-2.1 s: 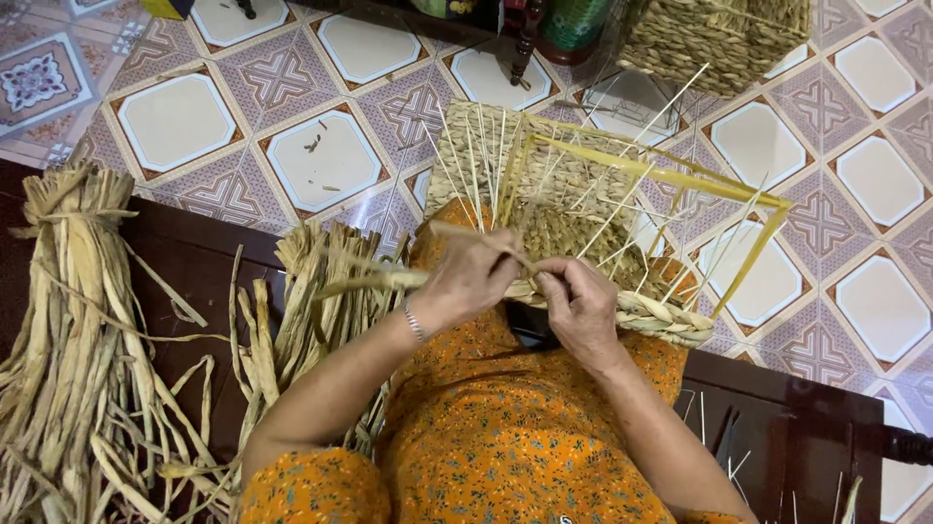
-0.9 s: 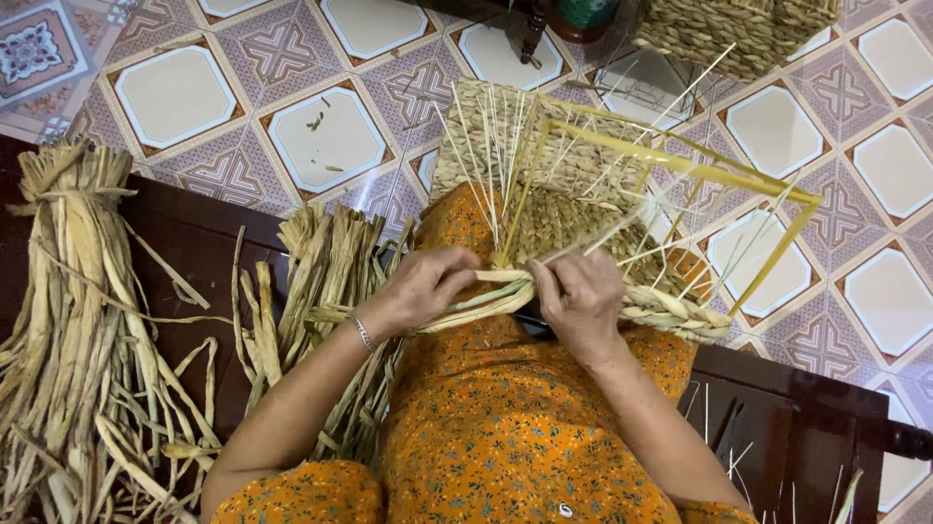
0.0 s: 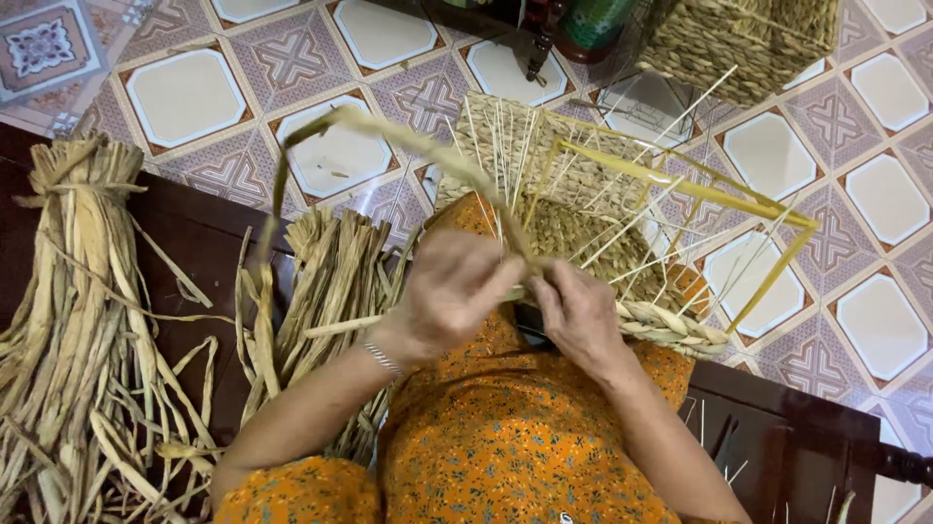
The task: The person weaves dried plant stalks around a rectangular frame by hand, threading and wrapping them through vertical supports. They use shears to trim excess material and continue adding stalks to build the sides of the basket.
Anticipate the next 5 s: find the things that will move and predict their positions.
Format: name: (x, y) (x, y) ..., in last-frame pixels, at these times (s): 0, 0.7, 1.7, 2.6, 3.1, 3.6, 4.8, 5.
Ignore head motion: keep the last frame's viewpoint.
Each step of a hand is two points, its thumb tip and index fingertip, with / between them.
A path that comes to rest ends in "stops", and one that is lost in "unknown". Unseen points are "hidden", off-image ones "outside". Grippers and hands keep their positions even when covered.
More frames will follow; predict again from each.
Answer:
long dried plant stalk: (372, 127) (430, 131) (527, 186) (320, 250) (342, 256) stops
left hand: (503, 264)/(508, 249) (507, 246)/(509, 214) (369, 247)/(383, 233) (248, 219)/(323, 242) (479, 289)/(489, 312) (478, 292)/(484, 315) (450, 316)/(474, 301) (444, 280)/(456, 277)
right hand: (530, 280)/(529, 270) (499, 273)/(516, 285) (510, 258)/(513, 254) (511, 251)/(513, 242) (508, 261)/(512, 252) (505, 263)/(511, 255) (511, 261)/(513, 248) (513, 263)/(516, 258)

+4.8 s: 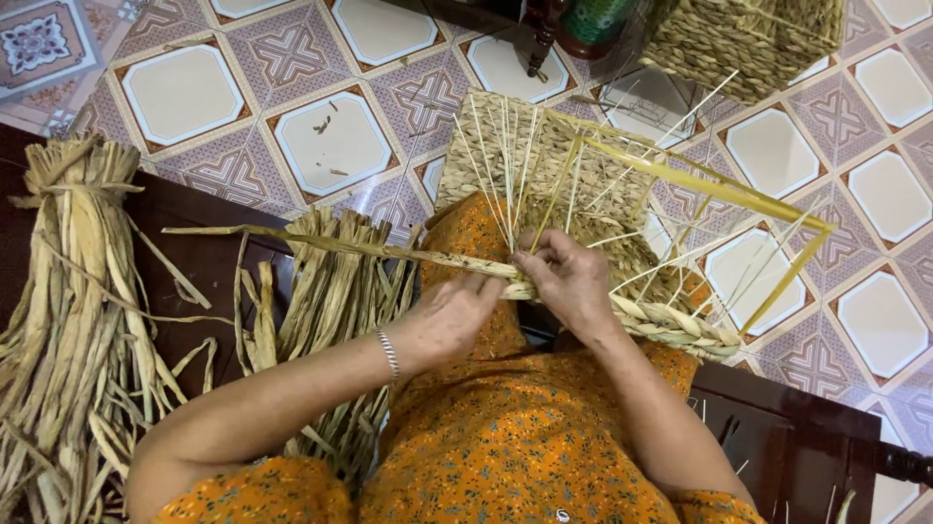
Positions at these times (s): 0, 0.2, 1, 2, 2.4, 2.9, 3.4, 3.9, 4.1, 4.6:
rectangular basket frame with partly woven sides: (641, 247) (644, 250) (648, 158) (604, 202) (604, 206) (607, 198) (616, 201) (604, 200) stops
long dried plant stalk: (350, 246) (349, 249) (541, 197) (599, 419) (567, 396) (565, 402) (574, 416) (548, 411) (547, 411) (557, 406)
left hand: (460, 308)/(484, 293) (454, 273)/(466, 269) (456, 197)/(439, 169) (493, 243)/(476, 243) (677, 298)/(685, 298) (684, 325)/(687, 321) (670, 289)/(672, 279) (669, 295)/(674, 284) (655, 287)/(664, 283) (649, 286)/(660, 279)
right hand: (521, 253)/(524, 241) (523, 256)/(527, 251) (793, 201)/(798, 173) (725, 296)/(735, 272) (711, 297)/(713, 291) (706, 285)/(704, 288) (709, 309)/(710, 288) (709, 282)/(706, 288) (711, 282)/(710, 287) (715, 287)/(718, 290)

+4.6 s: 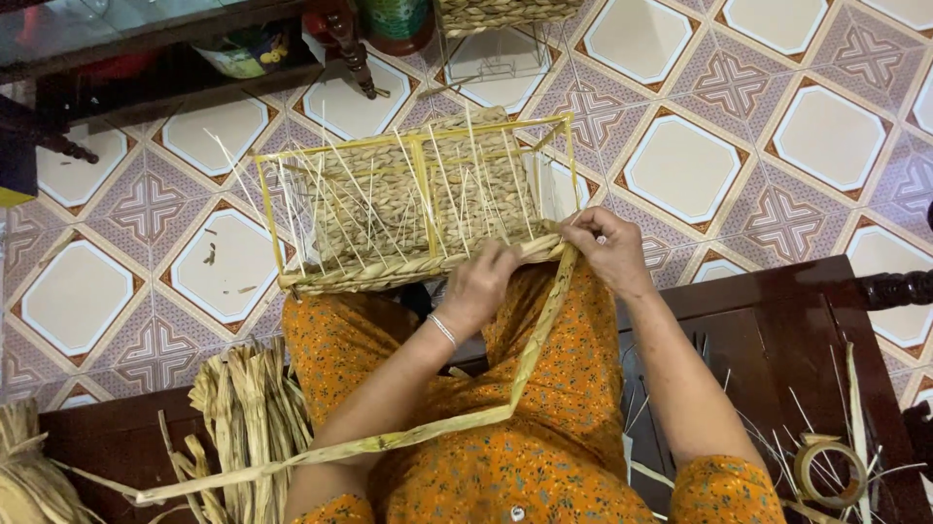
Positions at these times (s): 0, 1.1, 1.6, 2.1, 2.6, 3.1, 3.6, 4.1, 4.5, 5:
rectangular basket frame with partly woven sides: (420, 208) (453, 195) (455, 191) (429, 211) (415, 216) (416, 215) (419, 219) (418, 224) stops
long dried plant stalk: (481, 418) (510, 430) (500, 429) (526, 451) (551, 455) (558, 451) (537, 425) (447, 219) (420, 200) (427, 212)
dried plant stalk with curled tip: hidden hidden hidden (350, 356) (384, 294) (391, 306) (399, 303) (391, 320) (410, 352) (530, 300)
left hand: (513, 259)/(519, 247) (274, 369)/(259, 374) (245, 361)/(240, 369) (461, 296)/(457, 290) (546, 242)/(549, 239) (557, 246)/(554, 240) (557, 289)/(557, 268) (530, 251)/(525, 239) (525, 247)/(534, 249) (529, 250)/(534, 255)
right hand: (563, 229)/(567, 230) (582, 219)/(586, 224) (582, 220)/(590, 223) (575, 238)/(578, 232) (566, 255)/(575, 253) (567, 248)/(572, 250) (559, 226)/(548, 214) (555, 256)/(547, 244) stops

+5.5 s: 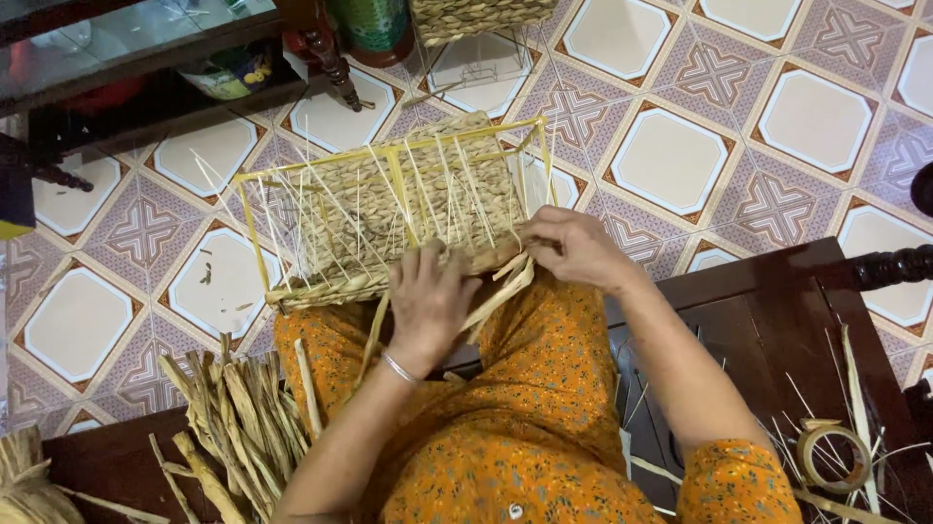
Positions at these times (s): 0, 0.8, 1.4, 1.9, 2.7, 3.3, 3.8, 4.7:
long dried plant stalk: (379, 317) (377, 329) (345, 322) (361, 338) (458, 314) (451, 335) (386, 337) (426, 352)
dried plant stalk with curled tip: (493, 303) (494, 289) (363, 288) (378, 250) (347, 295) (371, 309) (359, 314) (348, 382)
left hand: (463, 272)/(467, 252) (496, 303)/(475, 279) (478, 232)/(483, 224) (484, 230)/(492, 237) (461, 252)/(461, 240) (470, 290)/(465, 255) (459, 239)/(462, 228) (478, 255)/(482, 235)
right hand: (528, 252)/(521, 245) (519, 225)/(513, 217) (514, 248)/(515, 235) (525, 240)/(527, 243) (507, 239)/(518, 246) (504, 226)/(515, 224) (502, 260)/(495, 240) (499, 249)/(496, 249)

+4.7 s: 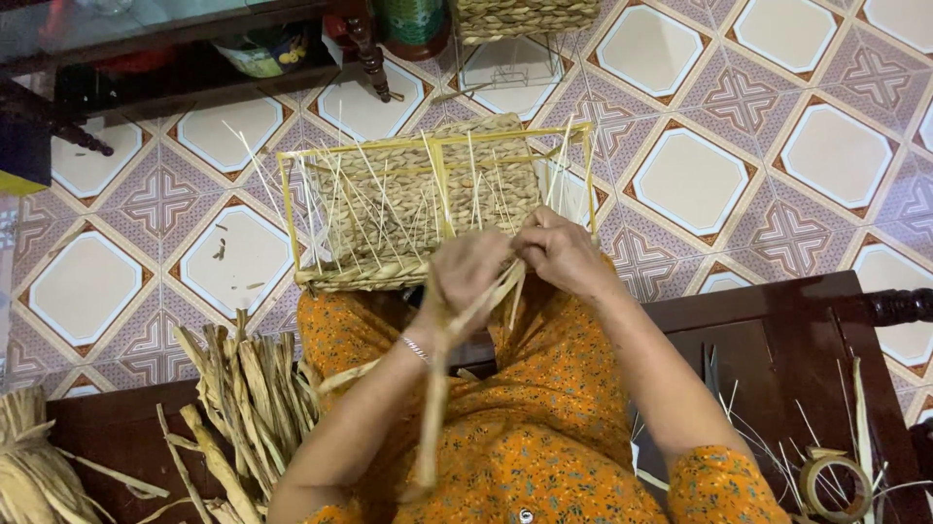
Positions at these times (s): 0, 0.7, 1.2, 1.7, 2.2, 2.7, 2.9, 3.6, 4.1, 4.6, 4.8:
long dried plant stalk: (439, 349) (341, 333) (345, 312) (335, 318) (372, 365) (444, 340) (459, 318) (349, 351) (370, 260) (355, 251) (319, 267)
dried plant stalk with curled tip: (357, 373) (462, 321) (397, 354) (386, 169) (374, 245) (360, 262) (368, 298) (338, 320) (353, 313) (452, 352) (452, 349)
left hand: (501, 258)/(507, 239) (473, 283)/(466, 301) (497, 299)/(482, 289) (477, 250)/(480, 246) (471, 245)/(484, 253) (446, 265)/(440, 242) (438, 283)/(446, 277) (434, 276)/(437, 267) (468, 240)/(464, 221) (485, 275)/(487, 271) (456, 261)/(454, 235)
right hand: (518, 254)/(515, 254) (511, 232)/(529, 238) (504, 241)/(501, 234) (505, 252)/(503, 248) (503, 251)/(499, 245) (493, 268)/(499, 258) (491, 247)/(505, 255) (484, 242)/(483, 237) (498, 252)/(492, 246) (484, 252)/(483, 249) (478, 267)/(477, 253)

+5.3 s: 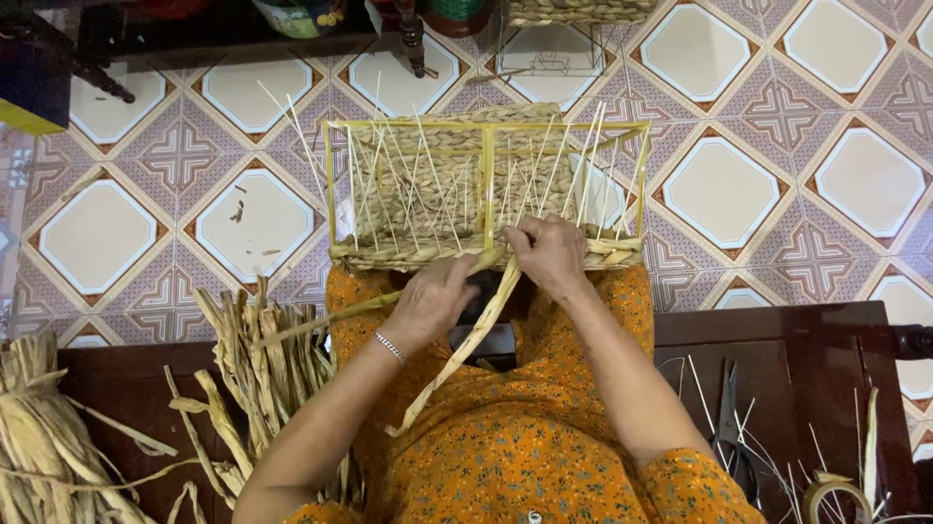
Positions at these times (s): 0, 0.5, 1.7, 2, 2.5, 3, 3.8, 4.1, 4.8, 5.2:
rectangular basket frame with partly woven sides: (487, 196) (488, 196) (489, 202) (495, 203) (495, 206) (497, 203) (500, 192) (543, 198) stops
long dried plant stalk: (357, 307) (324, 291) (329, 338) (329, 337) (317, 358) (438, 302) (444, 313) (444, 313) (460, 322) (437, 235)
dried plant stalk with curled tip: (469, 342) (407, 267) (464, 198) (480, 198) (454, 265) (374, 270) (378, 270) (423, 276) (425, 269) (396, 272)
left hand: (474, 291)/(466, 266) (465, 248)/(469, 238) (465, 230)/(465, 240) (475, 226)/(473, 251) (433, 254)/(439, 255) (409, 268)/(414, 300) (372, 253)/(377, 246) (428, 262)/(413, 246) (460, 345)/(437, 331) (488, 268)/(501, 248)
right hand: (508, 233)/(515, 237) (500, 249)/(494, 239) (481, 237)/(497, 232) (489, 229)/(493, 220) (487, 234)/(502, 222) (489, 229)/(498, 230) (642, 240)/(658, 219) (670, 232)/(695, 213) (547, 282)/(530, 237) (536, 253)/(531, 239)

